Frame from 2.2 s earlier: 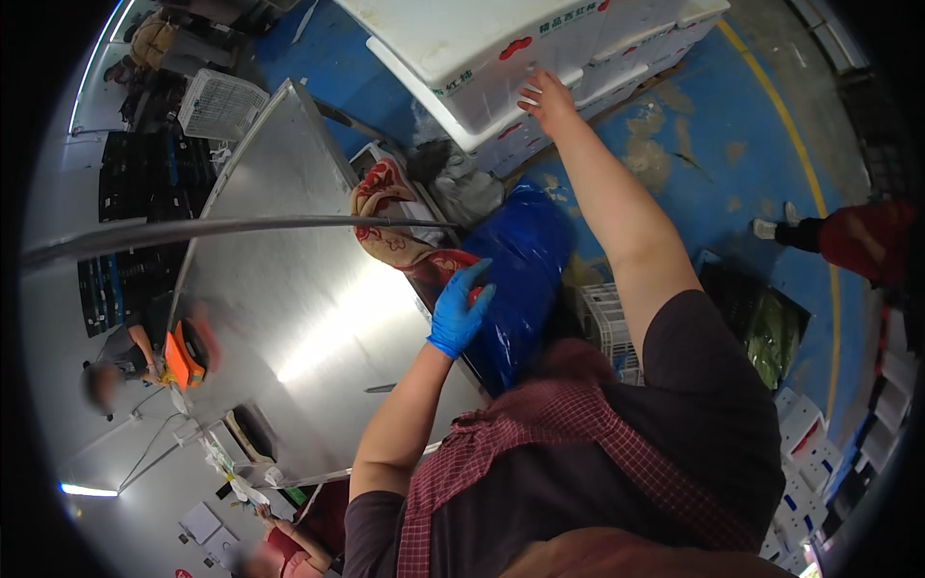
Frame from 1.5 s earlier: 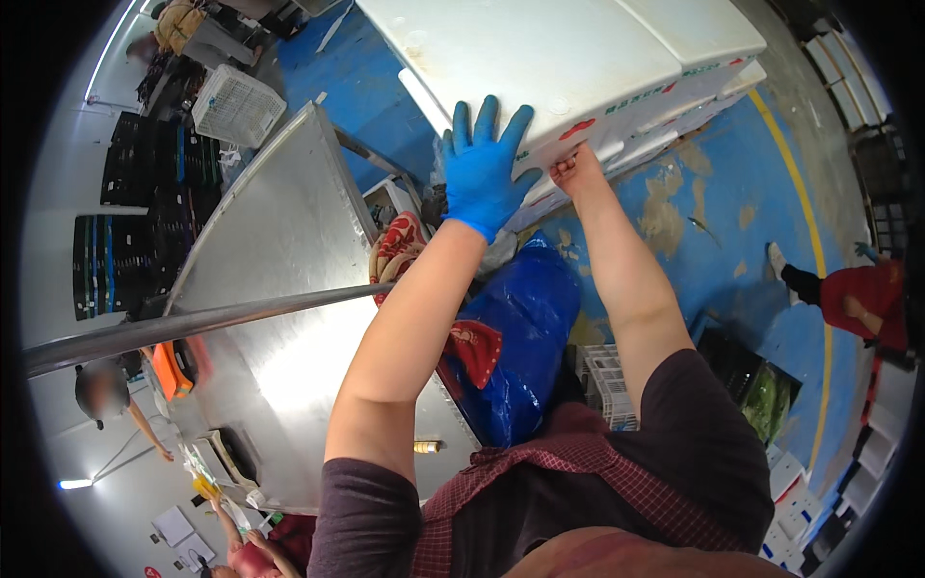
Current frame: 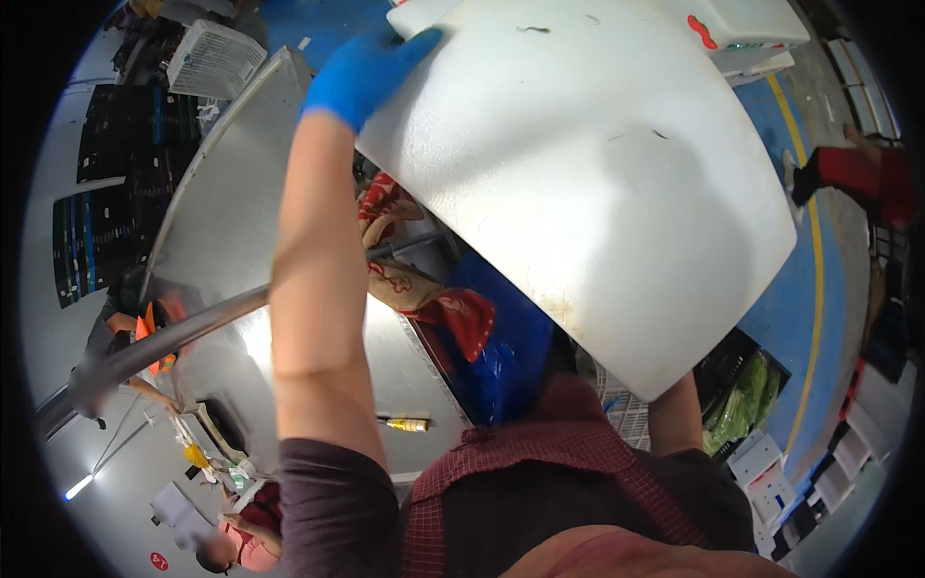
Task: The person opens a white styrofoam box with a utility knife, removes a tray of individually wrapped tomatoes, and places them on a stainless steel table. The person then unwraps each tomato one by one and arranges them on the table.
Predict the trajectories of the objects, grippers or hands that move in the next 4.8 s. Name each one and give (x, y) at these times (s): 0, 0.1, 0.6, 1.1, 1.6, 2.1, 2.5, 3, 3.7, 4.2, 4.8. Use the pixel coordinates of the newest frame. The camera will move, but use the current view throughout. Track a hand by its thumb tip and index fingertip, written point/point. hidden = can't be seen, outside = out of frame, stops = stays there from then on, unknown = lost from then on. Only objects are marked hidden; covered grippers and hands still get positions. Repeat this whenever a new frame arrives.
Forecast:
white styrofoam box: (578, 188) (581, 196) (576, 267) (614, 373) (620, 455) (614, 448) (617, 449) (631, 447) (637, 440) stops
white styrofoam lid: (578, 173) (582, 183) (594, 267) (630, 396) (633, 479) (619, 474) (620, 477) (640, 473) stops
yellow-handled knife: (399, 423) (399, 423) (399, 423) (399, 423) (399, 423) (399, 423) (399, 423) (399, 423) (392, 406) (530, 538) (605, 529)
left hand: (442, 40)/(409, 40) (498, 26)/(468, 26) (440, 102)/(431, 93) (565, 268)/(547, 231) (626, 444)/(639, 401) (619, 440)/(616, 396) (610, 428)/(616, 395) (592, 444)/(600, 426) (422, 384)/(427, 369) (514, 505)/(530, 511) (537, 457)/(547, 448)
right hand: (689, 289)/(671, 279) (692, 299)/(673, 288) (691, 339)/(674, 323) (677, 446)/(671, 424) (627, 527)/(625, 509) (625, 521)/(624, 506) (658, 521)/(658, 503) (670, 502)/(673, 499) (544, 486)/(548, 471) (544, 503)/(526, 497) (592, 521)/(591, 512)

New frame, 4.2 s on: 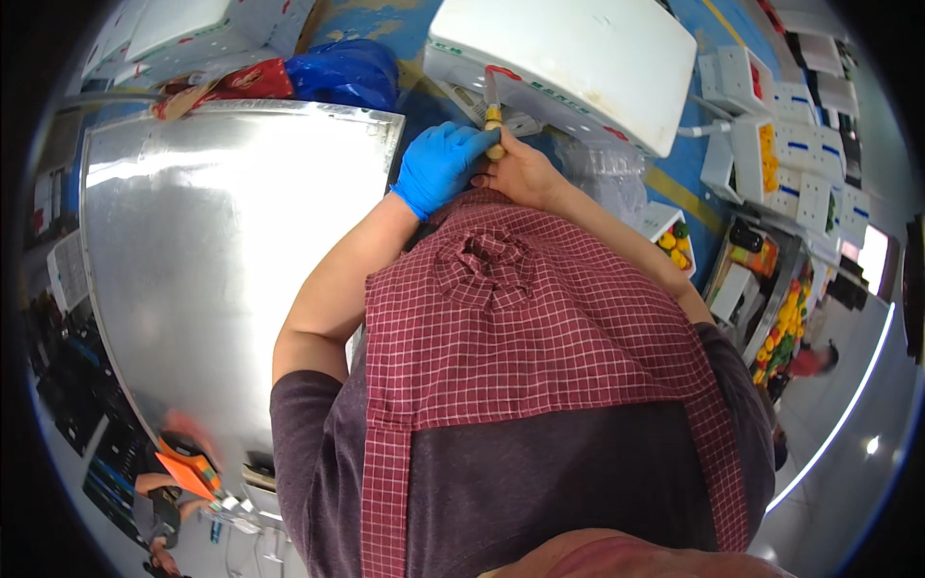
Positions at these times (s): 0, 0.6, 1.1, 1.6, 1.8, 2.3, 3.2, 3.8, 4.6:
yellow-handled knife: (493, 113) (589, 65) outside outside outside outside outside outside outside
printed packing tape: (542, 91) (542, 91) (542, 91) (542, 91) (542, 91) (542, 91) (542, 91) (542, 91) (462, 10)
left hand: (479, 159)/(494, 136) (435, 99)/(433, 84) (434, 47)/(433, 44) (469, 11)/(473, 11) (469, 10)/(475, 11) (468, 33)/(469, 38) (465, 53)/(465, 48) (469, 40)/(471, 37) (476, 32)/(479, 24)
right hand: (505, 125)/(478, 140) (596, 113)/(589, 115) (579, 6)/(577, 11) (590, 20)/(590, 23) (592, 21)/(592, 23) (583, 10)/(588, 9) outside outside outside

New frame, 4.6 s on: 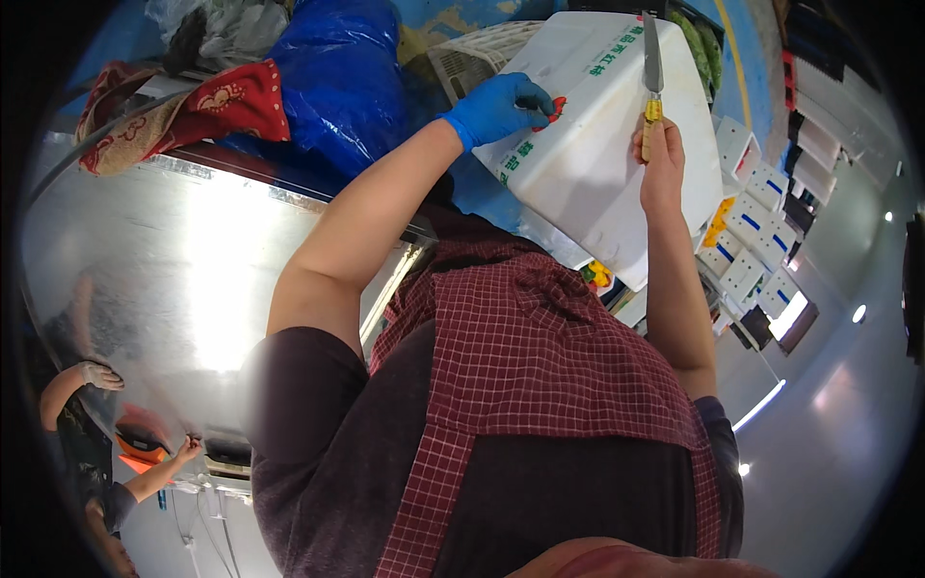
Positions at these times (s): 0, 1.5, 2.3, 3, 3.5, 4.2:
yellow-handled knife: (653, 87) (657, 244) (627, 307) (676, 344) (660, 264) (684, 181)
printed packing tape: (554, 111) (599, 283) (610, 326) (675, 288) outside (181, 278)
left hand: (543, 121)/(550, 108) (593, 323)/(594, 309) (569, 396)/(575, 389) (657, 227)/(657, 214) unknown
right hand: (656, 123)/(644, 119) (627, 259)/(625, 262) (603, 329)/(601, 326) (669, 326)/(668, 325) (648, 258)/(639, 257) (657, 195)/(652, 197)

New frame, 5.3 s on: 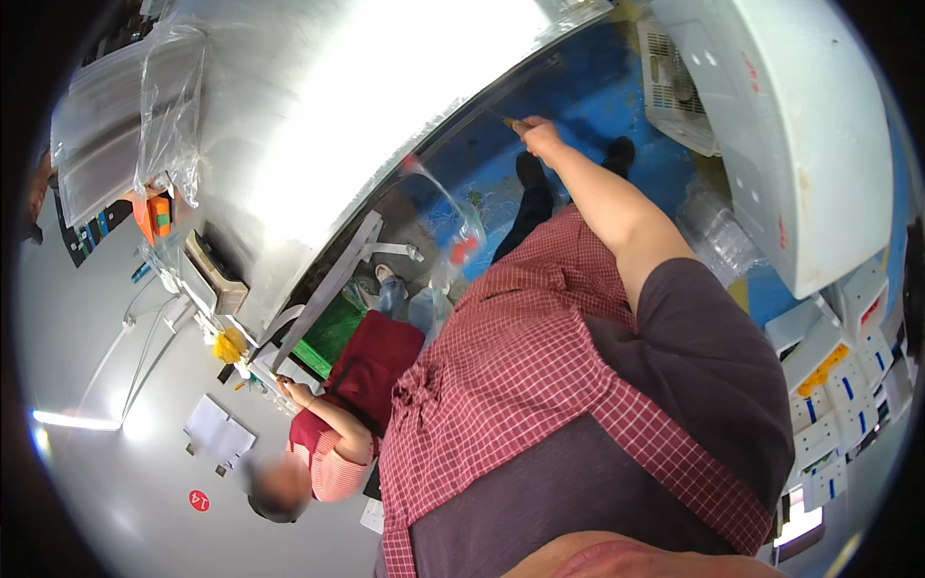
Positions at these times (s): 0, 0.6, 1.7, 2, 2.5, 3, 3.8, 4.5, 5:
white styrofoam lid: (831, 137) (831, 137) (831, 137) (831, 137) (831, 137) (800, 102) hidden hidden (828, 86)
printed packing tape: (451, 214) (402, 250) (755, 165) (795, 144) (818, 166) (832, 250) hidden hidden (806, 59)
left hand: (424, 389)/(422, 384) (367, 262)/(369, 243) (592, 92)/(598, 57) (773, 116)/(781, 130) (823, 193)/(824, 134) outside unknown
right hand: (515, 127)/(516, 133) (465, 285)/(450, 266) (783, 183)/(799, 166) (792, 204)/(834, 184) (802, 186)/(804, 162) (830, 249)/(834, 243) unknown

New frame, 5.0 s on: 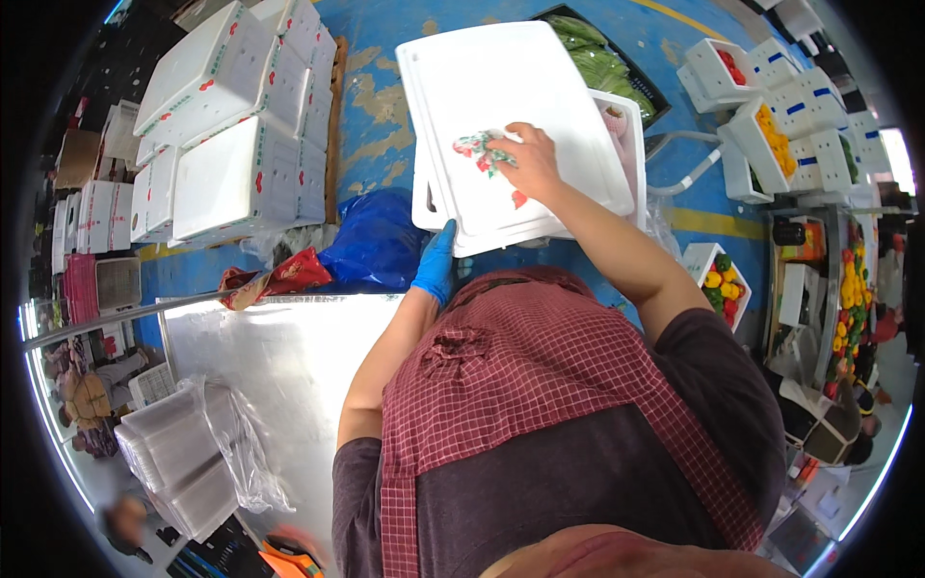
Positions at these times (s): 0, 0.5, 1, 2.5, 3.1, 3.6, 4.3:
white styrofoam box: (619, 152) (619, 152) (619, 152) (619, 152) (527, 161) (526, 154) (522, 168)
white styrofoam lid: (509, 130) (488, 123) (356, 121) hidden hidden hidden hidden
printed packing tape: (484, 152) (496, 133) (398, 123) hidden hidden hidden hidden
left hand: (450, 223)/(466, 228) (451, 217)/(464, 225) (409, 217)/(419, 212) (427, 339)/(427, 329) (430, 188)/(406, 175) (434, 182)/(414, 178) (444, 176)/(432, 175)
right hand: (500, 164)/(492, 143) (571, 192)/(584, 186) (464, 185)/(460, 185) (482, 246)/(479, 244) (633, 171)/(647, 161) (633, 181)/(641, 177) (641, 179)/(636, 169)

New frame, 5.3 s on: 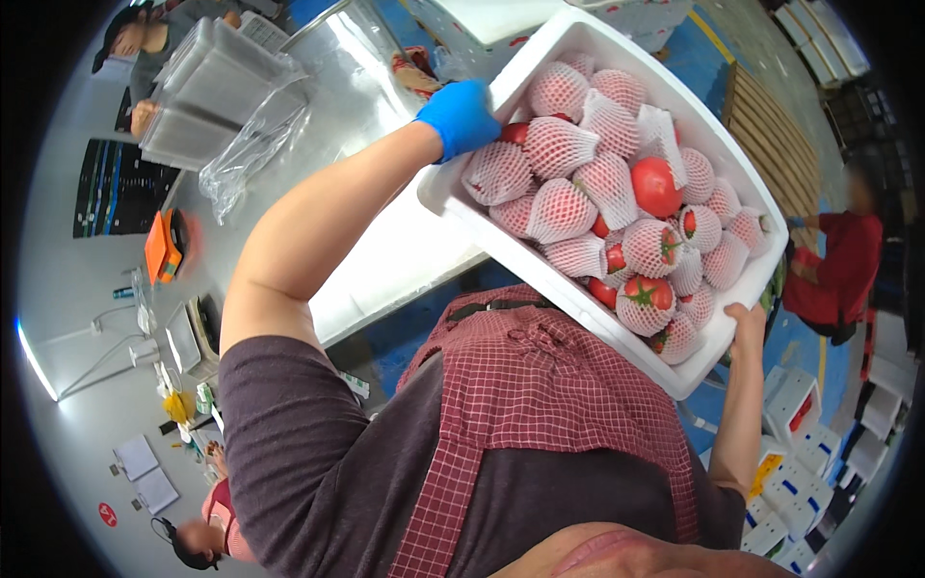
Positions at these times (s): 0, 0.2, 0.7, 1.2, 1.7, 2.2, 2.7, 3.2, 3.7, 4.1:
white styrofoam box: (604, 202) (608, 214) (619, 194) (610, 179) (610, 188) (610, 173) stops
bare red tomato: (655, 186) (658, 204) (626, 171) (607, 148) (608, 154) (626, 149) (526, 246) (356, 246) (299, 244) (299, 244)
tomato in foam net: (611, 124) (603, 153) (544, 164) (531, 151) (528, 167) (562, 204) (562, 204) (489, 179) (491, 171) (463, 233)
left hand: (498, 132)/(484, 112) (477, 164)/(455, 142) (470, 218)/(447, 205) (445, 208)/(418, 196) (453, 217)/(418, 197) (621, 155)/(611, 94) (488, 212)/(505, 135) (335, 233)/(354, 215) (433, 192)/(393, 163) (563, 178)/(523, 112)
right hand: (730, 311)/(731, 293) (748, 297)/(746, 275) (789, 211)/(782, 188) (771, 165)/(765, 146) (774, 139)/(784, 121) (652, 191)/(651, 159) (623, 181)/(611, 144) (550, 151)/(542, 92) (553, 142)/(558, 84) (567, 163)/(564, 117)

